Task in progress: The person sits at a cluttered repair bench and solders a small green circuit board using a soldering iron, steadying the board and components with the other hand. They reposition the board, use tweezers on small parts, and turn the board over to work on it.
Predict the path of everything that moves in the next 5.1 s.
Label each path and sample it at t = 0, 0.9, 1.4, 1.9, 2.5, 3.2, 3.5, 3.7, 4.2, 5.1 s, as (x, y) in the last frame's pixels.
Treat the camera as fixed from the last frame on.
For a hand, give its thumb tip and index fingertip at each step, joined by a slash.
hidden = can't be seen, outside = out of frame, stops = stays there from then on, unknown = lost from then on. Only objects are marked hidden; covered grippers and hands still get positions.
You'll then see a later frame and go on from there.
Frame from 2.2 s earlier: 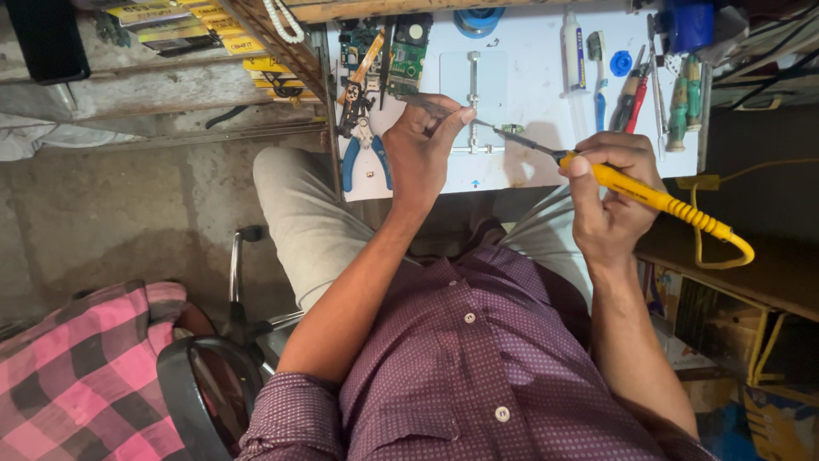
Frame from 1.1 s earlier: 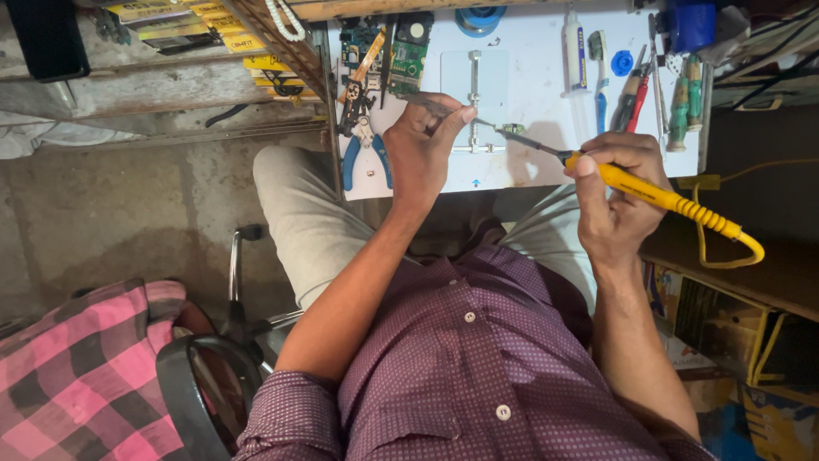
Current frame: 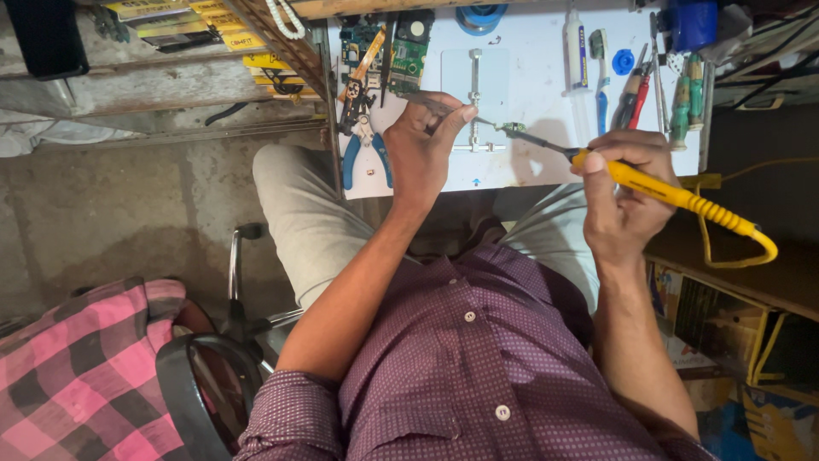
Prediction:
yellow soldering iron: (637, 179) (633, 174) (632, 175) (666, 147) (664, 120) (649, 115) stops
right hand: (592, 151)/(599, 158) (590, 147)/(599, 152) (588, 146)/(595, 155) (620, 132)/(655, 124) (592, 113)/(632, 112) (585, 113)/(619, 107) stops

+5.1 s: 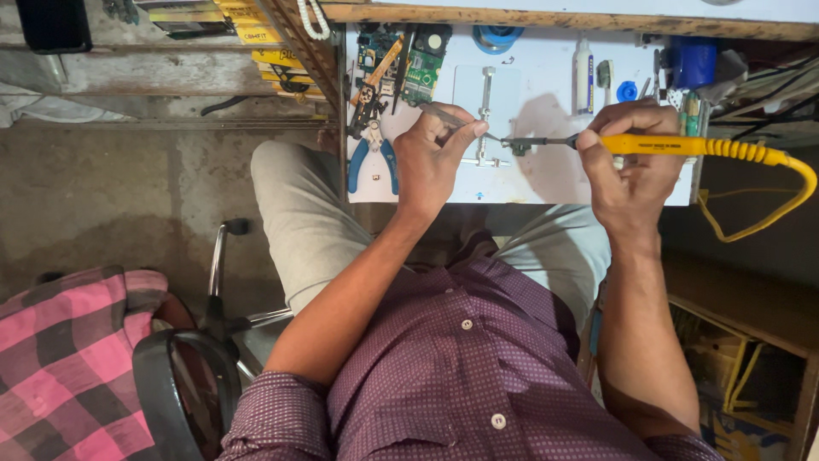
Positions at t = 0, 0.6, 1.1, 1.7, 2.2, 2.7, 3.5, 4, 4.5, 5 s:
yellow soldering iron: (642, 145) (646, 146) (648, 152) (646, 154) (648, 152) (640, 155) (651, 153) (645, 157) (638, 161) (637, 160)

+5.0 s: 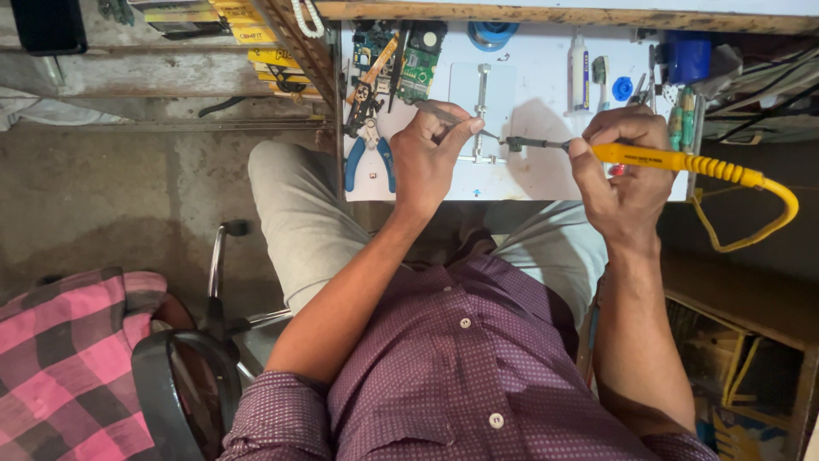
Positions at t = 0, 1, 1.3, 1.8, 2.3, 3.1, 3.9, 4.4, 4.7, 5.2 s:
yellow soldering iron: (632, 156) (628, 156) (631, 157) (628, 154) (628, 153) (654, 187) (674, 205) (675, 219) stops
metal tweezers: (457, 120) (457, 121) (457, 121) (457, 120) (457, 120) (451, 119) (451, 119) (437, 111) (426, 119) (470, 134)
left hand: (477, 122)/(463, 120) (476, 123)/(464, 121) (478, 122)/(464, 120) (478, 122)/(464, 119) (477, 122)/(464, 120) (474, 120)/(460, 119) (473, 120)/(461, 119) (456, 115)/(450, 111) (445, 127)/(442, 113) (481, 153)/(470, 141)
right hand: (576, 143)/(602, 145) (570, 145)/(596, 146) (572, 146)/(601, 147) (572, 140)/(600, 143) (572, 140)/(601, 141) (605, 164)/(632, 173) (644, 174)/(669, 189) (650, 188)/(669, 206) (659, 193)/(678, 211) (658, 197)/(684, 206)

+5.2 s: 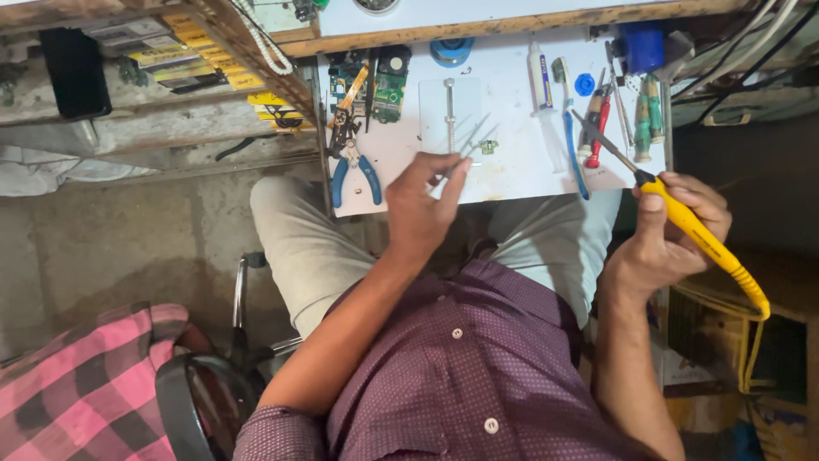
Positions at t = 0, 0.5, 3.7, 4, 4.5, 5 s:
metal tweezers: (466, 149) (507, 119) (530, 120) stops
left hand: (467, 165)/(455, 155) (512, 159)/(520, 127) (409, 260)/(410, 252) (403, 254)/(404, 247) (392, 269)/(394, 261) (405, 267)/(407, 259)
right hand: (652, 189)/(681, 195) (647, 192)/(654, 188) outside outside (710, 53)/(710, 55) outside

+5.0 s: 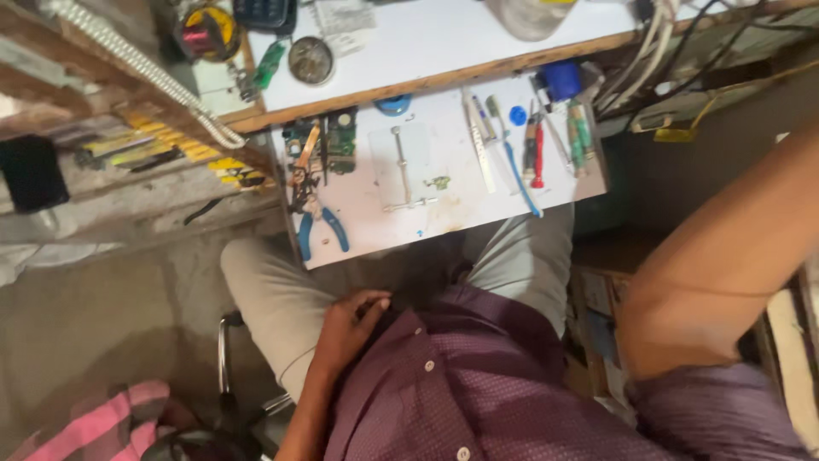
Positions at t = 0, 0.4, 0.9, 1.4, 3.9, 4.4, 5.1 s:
blue toothbrush: (511, 155) (511, 155) (496, 141) (509, 139) outside (656, 12) (594, 139)
clear pump bottle: (531, 15) (531, 15) (531, 15) (531, 15) outside outside (535, 30)
left hand: (383, 305)/(384, 296) (392, 300)/(393, 293) (357, 214)/(356, 205) (328, 191)/(325, 184) (344, 216)/(340, 232) (355, 219)/(350, 225) (427, 184)/(428, 180)
right hand: (713, 14)/(703, 23) (528, 148)/(535, 136) (505, 158)/(523, 146) (521, 153)/(533, 141) outside unknown

